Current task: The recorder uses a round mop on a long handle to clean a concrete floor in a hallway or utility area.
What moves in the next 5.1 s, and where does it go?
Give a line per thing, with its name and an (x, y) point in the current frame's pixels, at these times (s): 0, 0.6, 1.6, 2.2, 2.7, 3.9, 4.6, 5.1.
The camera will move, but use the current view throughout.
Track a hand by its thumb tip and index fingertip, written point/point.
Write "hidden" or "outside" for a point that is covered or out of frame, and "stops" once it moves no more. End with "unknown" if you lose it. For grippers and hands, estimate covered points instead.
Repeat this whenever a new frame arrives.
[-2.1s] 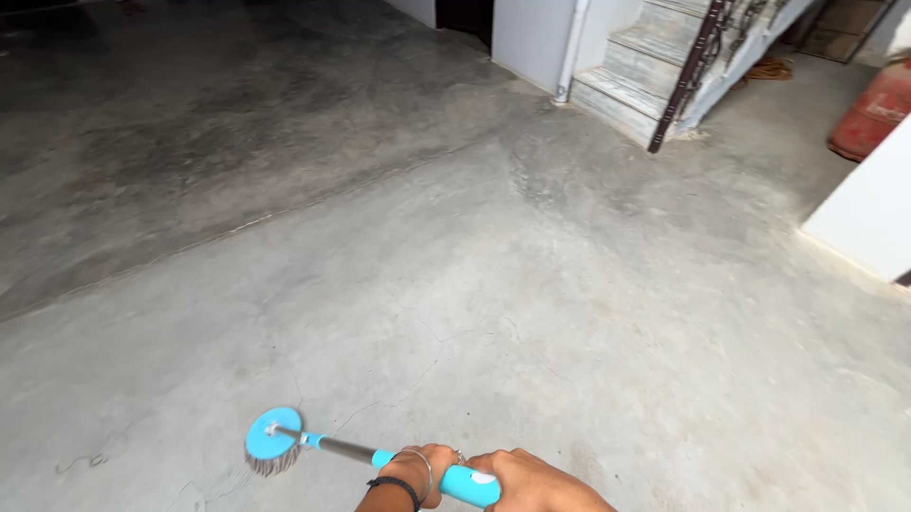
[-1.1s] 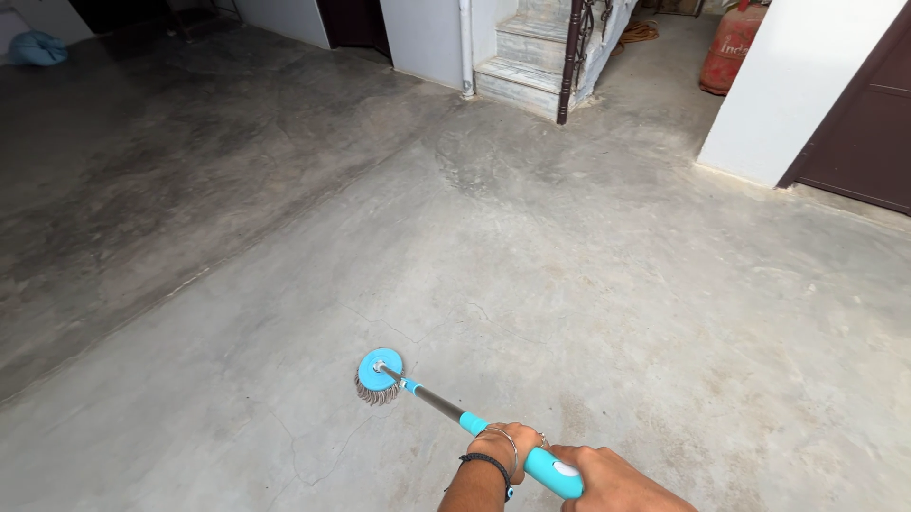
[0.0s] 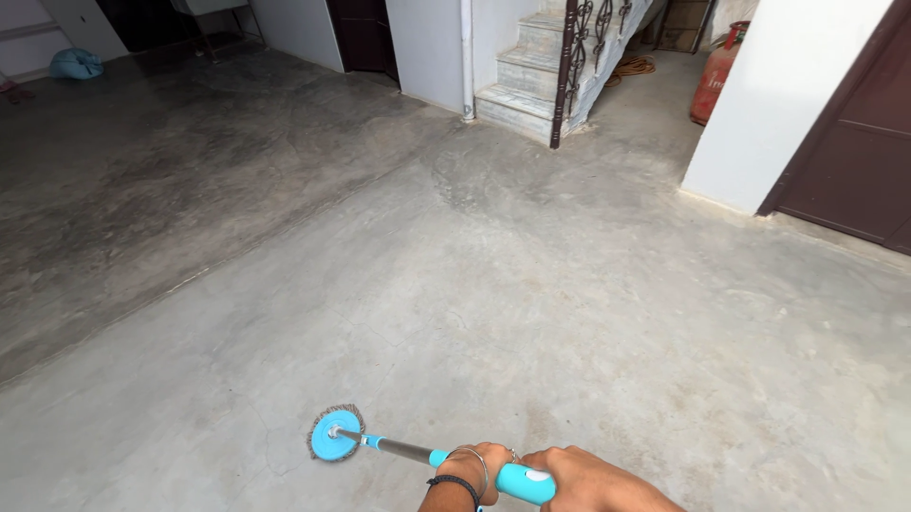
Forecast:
turquoise round-head mop: (413, 452) (541, 446) (592, 433) (581, 446) (569, 467) (778, 478) (790, 476) (773, 479)
left hand: (481, 500)/(503, 489) (612, 491)/(628, 489) (661, 499)/(678, 490) outside/(667, 508) outside outside outside outside
right hand: outside/(522, 488) outside/(670, 476) outside/(715, 441) outside outside outside outside outside

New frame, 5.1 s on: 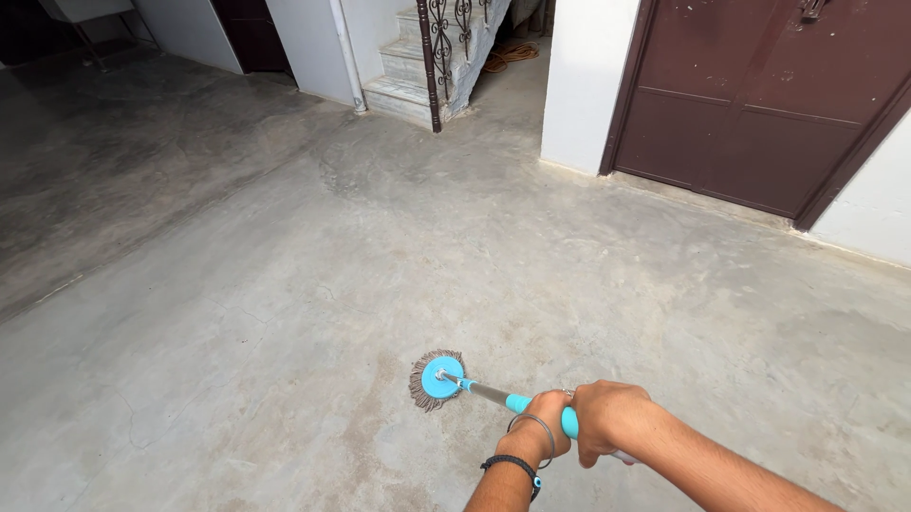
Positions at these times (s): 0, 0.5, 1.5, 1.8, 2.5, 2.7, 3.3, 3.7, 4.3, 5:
turquoise round-head mop: (495, 395) (498, 411) (504, 407) (485, 429) (472, 465) (475, 469) (550, 497) outside (784, 460) (858, 416)
left hand: (558, 441)/(576, 418) (561, 467)/(580, 441) (552, 452)/(565, 433) (545, 459)/(557, 438) (563, 503)/(561, 481) (558, 503)/(573, 479) outside/(656, 494) outside/(778, 490) (910, 487)/outside outside
right hand: (595, 466)/(600, 442) (596, 502)/(591, 460) (601, 471)/(600, 453) (605, 474)/(598, 450) outside/(591, 495) outside/(616, 492) outside outside outside outside

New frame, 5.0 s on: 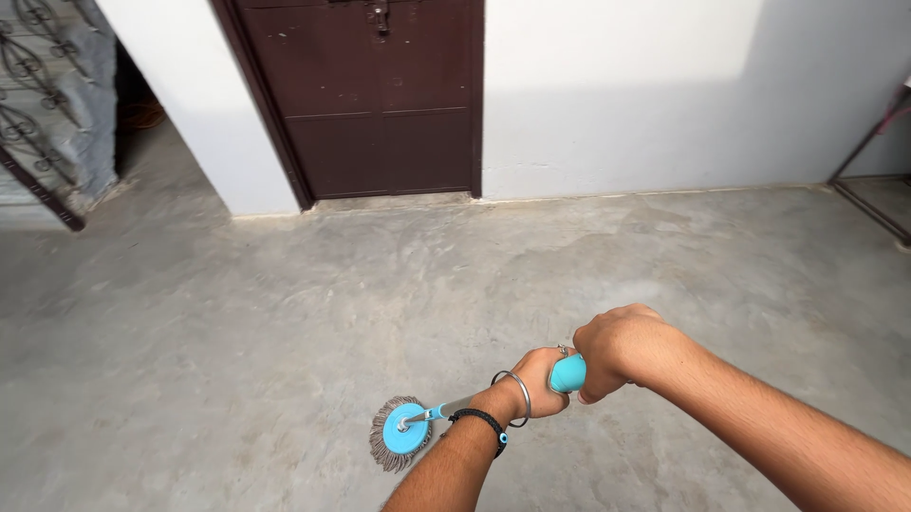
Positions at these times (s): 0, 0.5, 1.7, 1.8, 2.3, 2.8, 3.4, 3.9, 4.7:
turquoise round-head mop: (460, 407) (519, 354) (627, 245) (628, 238) (638, 194) (633, 183) (666, 165) (687, 154) (702, 128)
left hand: (561, 397)/(576, 382) (595, 377)/(614, 367) (681, 273)/(697, 268) (687, 265)/(699, 262) (677, 222)/(693, 221) (653, 214)/(671, 216) (695, 189)/(714, 186) (713, 178)/(724, 173) (734, 143)/(740, 135)
right hand: (592, 400)/(613, 382) (628, 383)/(649, 370) (718, 265)/(731, 263) (725, 254)/(735, 255) (700, 214)/(717, 216) (675, 210)/(689, 204) (734, 187)/(730, 175) (761, 161)/(761, 158) (783, 116)/(778, 108)

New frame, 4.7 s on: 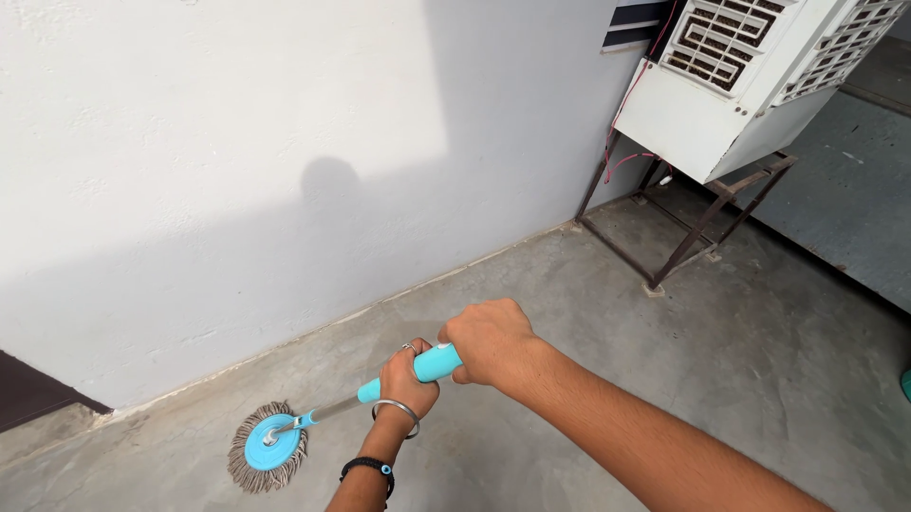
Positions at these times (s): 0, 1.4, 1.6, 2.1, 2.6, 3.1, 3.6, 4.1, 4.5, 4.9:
turquoise round-head mop: (346, 404) (474, 265) (498, 249) (544, 228) (599, 209) (655, 208) (668, 228) (667, 251) (645, 257) (615, 292)
left hand: (424, 378)/(431, 361) (515, 273)/(526, 263) (537, 261)/(547, 250) (587, 244)/(598, 235) (647, 231)/(660, 223) (696, 242)/(715, 235) (696, 266)/(713, 256) (697, 281)/(709, 267) (676, 278)/(685, 263) (651, 307)/(660, 290)
right hand: (467, 380)/(459, 353) (558, 256)/(555, 239) (579, 243)/(582, 228) (633, 221)/(630, 209) (695, 201)/(693, 191) (741, 218)/(744, 209) (750, 256)/(748, 243) (773, 269)/(754, 246) (753, 266)/(737, 246) (735, 299)/(712, 274)

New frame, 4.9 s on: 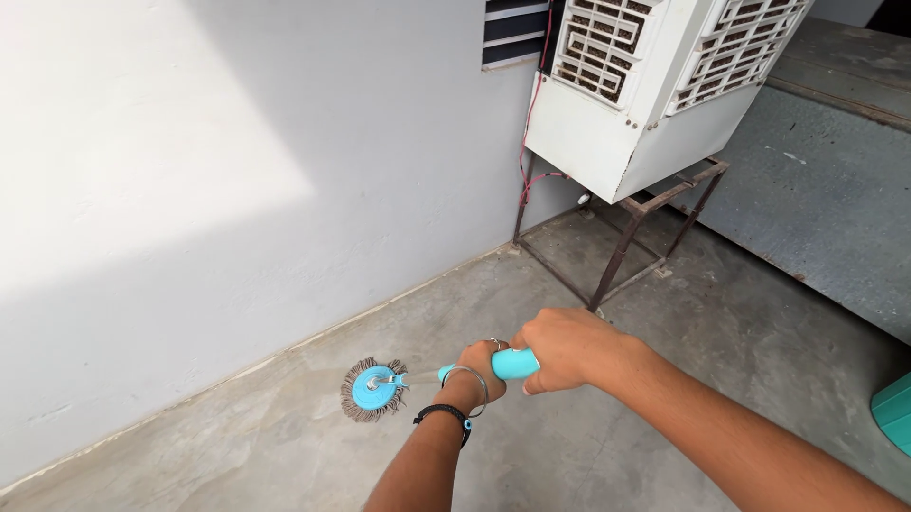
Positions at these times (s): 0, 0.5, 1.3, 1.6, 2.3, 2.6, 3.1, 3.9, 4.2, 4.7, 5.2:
turquoise round-head mop: (430, 375) (378, 449) (434, 481) (488, 484) (607, 437) (639, 399) (652, 322) (645, 339) (642, 370) (631, 435) outside
left hand: (495, 382)/(510, 358) (452, 448)/(470, 416) (512, 476)/(529, 449) (561, 467)/(571, 432) (672, 429)/(688, 403) (703, 402)/(723, 383) (707, 339)/(726, 328) (694, 368)/(709, 355) (688, 401)/(702, 385) (685, 454)/(695, 428) outside/(661, 486)
right hand: (535, 394)/(523, 357) (489, 481)/(472, 424) (590, 509)/(555, 451) (653, 489)/(611, 437) (785, 448)/(746, 402) (814, 413)/(781, 374) (792, 337)/(770, 307) (791, 377)/(765, 347) (782, 426)/(760, 389) (820, 495)/(768, 437) outside

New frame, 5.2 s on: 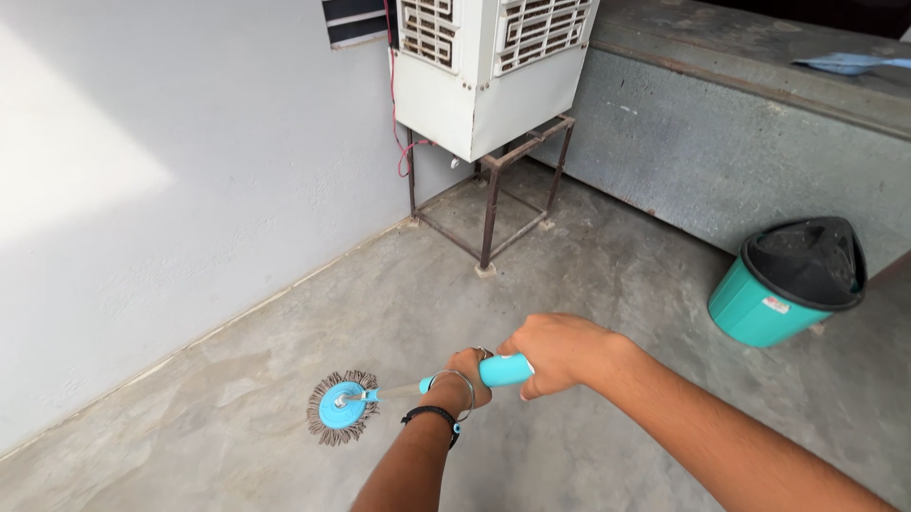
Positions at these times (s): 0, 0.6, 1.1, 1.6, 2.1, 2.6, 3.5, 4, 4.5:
turquoise round-head mop: (411, 390) (341, 478) (380, 469) (450, 436) (545, 375) (597, 288) (652, 236) (647, 255) (662, 301)
left hand: (478, 389)/(490, 367) (419, 465)/(436, 434) (458, 457)/(472, 435) (535, 398)/(543, 386) (619, 355)/(627, 348) (670, 290)/(678, 284) (683, 269)/(708, 259) (668, 297)/(690, 290) (692, 344)/(717, 336)
right hand: (532, 396)/(510, 363) (470, 500)/(441, 441) (524, 476)/(487, 426) (617, 390)/(576, 353) (707, 345)/(675, 316) (746, 271)/(719, 248) (730, 261)/(732, 243) (744, 297)/(729, 289) (789, 354)/(763, 338)

